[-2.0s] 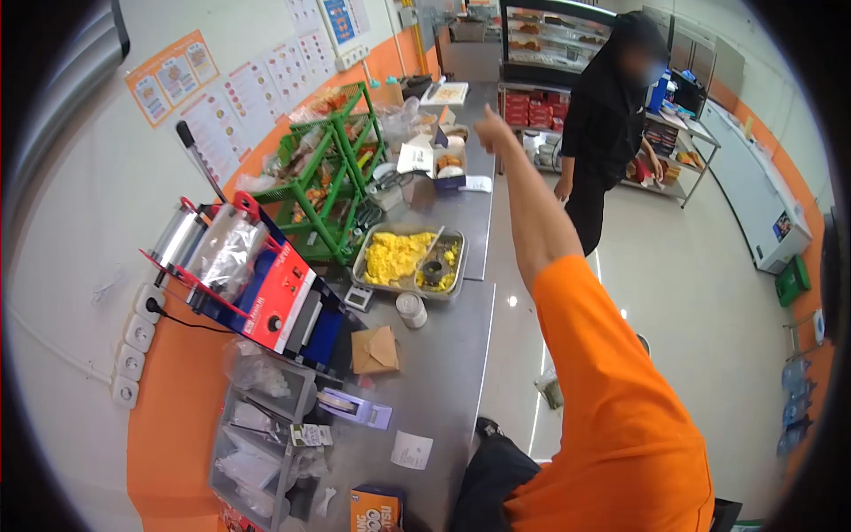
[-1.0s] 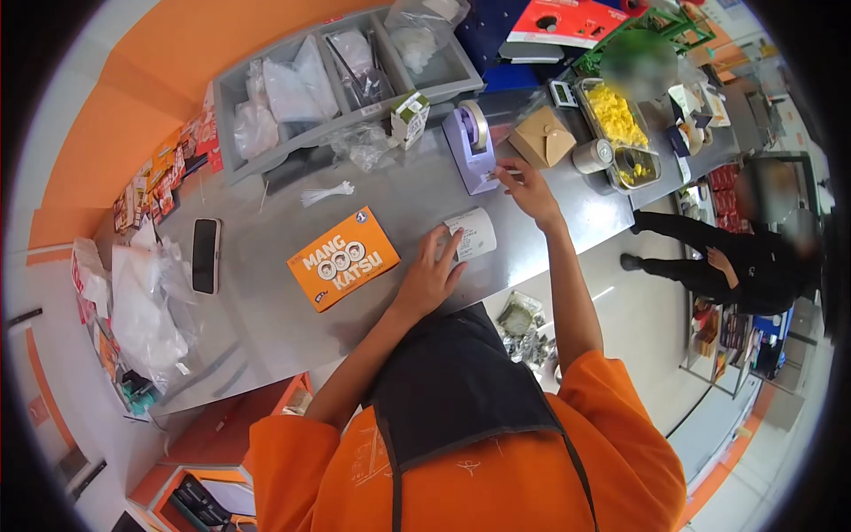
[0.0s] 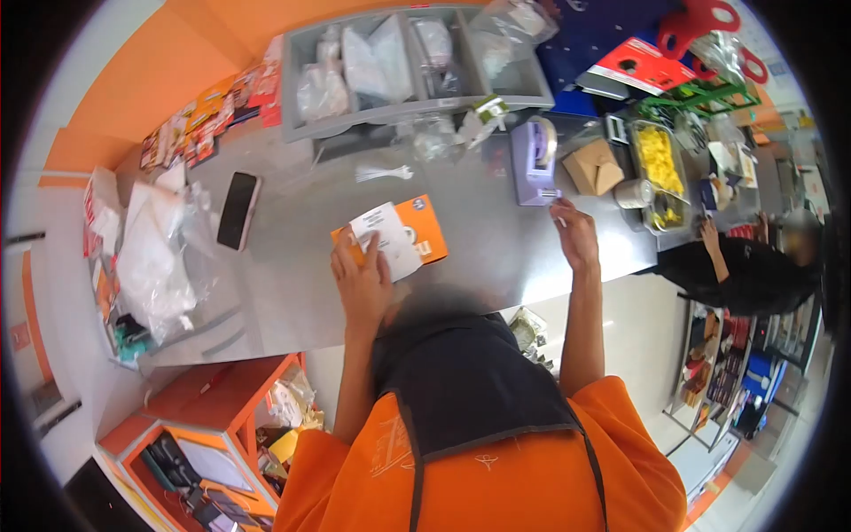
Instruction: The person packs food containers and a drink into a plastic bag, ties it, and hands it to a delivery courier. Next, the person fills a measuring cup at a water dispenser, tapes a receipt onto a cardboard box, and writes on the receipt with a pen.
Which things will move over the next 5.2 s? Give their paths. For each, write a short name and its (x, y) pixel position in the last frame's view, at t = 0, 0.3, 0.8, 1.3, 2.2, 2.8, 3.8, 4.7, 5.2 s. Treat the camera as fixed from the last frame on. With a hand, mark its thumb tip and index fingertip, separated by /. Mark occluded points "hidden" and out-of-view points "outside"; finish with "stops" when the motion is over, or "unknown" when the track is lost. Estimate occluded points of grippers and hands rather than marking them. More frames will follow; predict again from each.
white printed receipt: (386, 241) (389, 242) (385, 243) (506, 211) (581, 201) (580, 203) (584, 207) (578, 202) (570, 202)
small brown cardboard box: (593, 168) (593, 168) (593, 168) (593, 168) (583, 194) (579, 195) hidden (582, 198) (572, 199)
left hand: (378, 255)/(375, 233) (379, 260)/(370, 234) (382, 242)/(365, 221) (526, 206)/(520, 186) (600, 209)/(603, 186) (605, 213)/(593, 178) (607, 213)/(587, 172) (606, 204)/(599, 171) (595, 186)/(586, 170)
right hand: (559, 209)/(553, 204) (551, 209)/(548, 205) (546, 208)/(541, 207) (610, 249)/(606, 244) (610, 182)/(607, 182) (583, 174)/(586, 177) (582, 176)/(593, 171) (726, 239)/(723, 237) (718, 237)/(716, 236)

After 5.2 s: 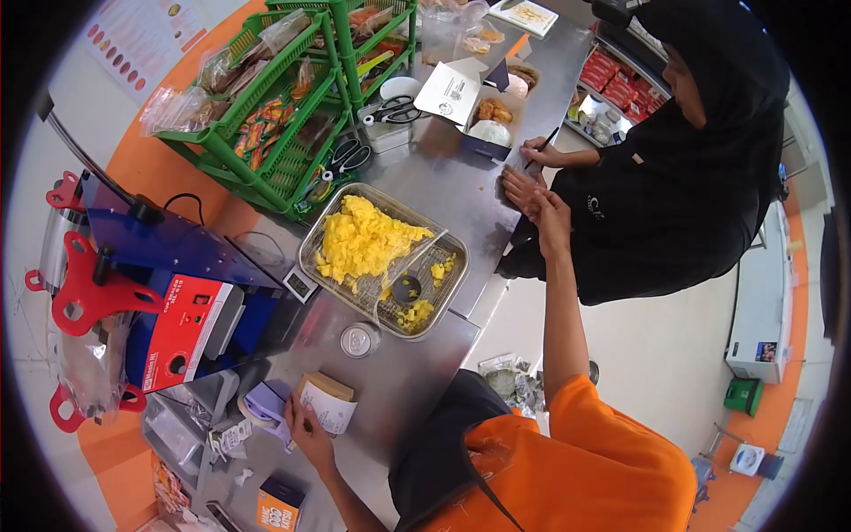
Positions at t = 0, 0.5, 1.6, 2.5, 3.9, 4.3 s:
black pen: (541, 148) (541, 148) (541, 148) hidden (365, 375) (368, 372)
small brown cardboard box: (326, 400) (326, 401) (326, 401) (326, 399) (310, 417) (310, 419)
left hand: (307, 407)/(296, 393) (307, 407)/(295, 393) (306, 407)/(295, 392) (310, 408)/(298, 394) (342, 421)/(308, 405) (340, 422)/(308, 406)
right hand: (535, 191)/(532, 190) (539, 202)/(534, 200) (518, 223)/(511, 225) (517, 219)/(524, 204) (327, 413)/(327, 416) (334, 417)/(333, 414)

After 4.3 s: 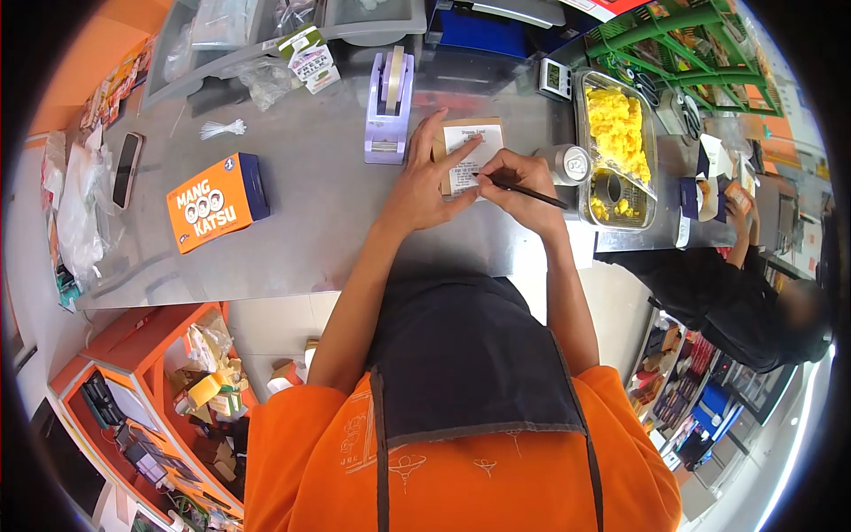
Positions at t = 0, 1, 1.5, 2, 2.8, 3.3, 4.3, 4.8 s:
black pen: (521, 190) (522, 198) (521, 201) (523, 204) (528, 212) (547, 209) (522, 224) (515, 220)
left hand: (475, 192)/(483, 143) (474, 193)/(482, 143) (474, 193)/(483, 143) (474, 193)/(483, 142) (476, 192)/(483, 142) (470, 185)/(480, 141) (466, 194)/(462, 195) (460, 196)/(467, 195)
right hand: (484, 181)/(488, 179) (482, 186)/(489, 183) (481, 188)/(488, 184) (480, 191)/(489, 187) (486, 194)/(494, 192) (501, 189)/(510, 189) (488, 202)/(493, 195) (479, 201)/(489, 195)

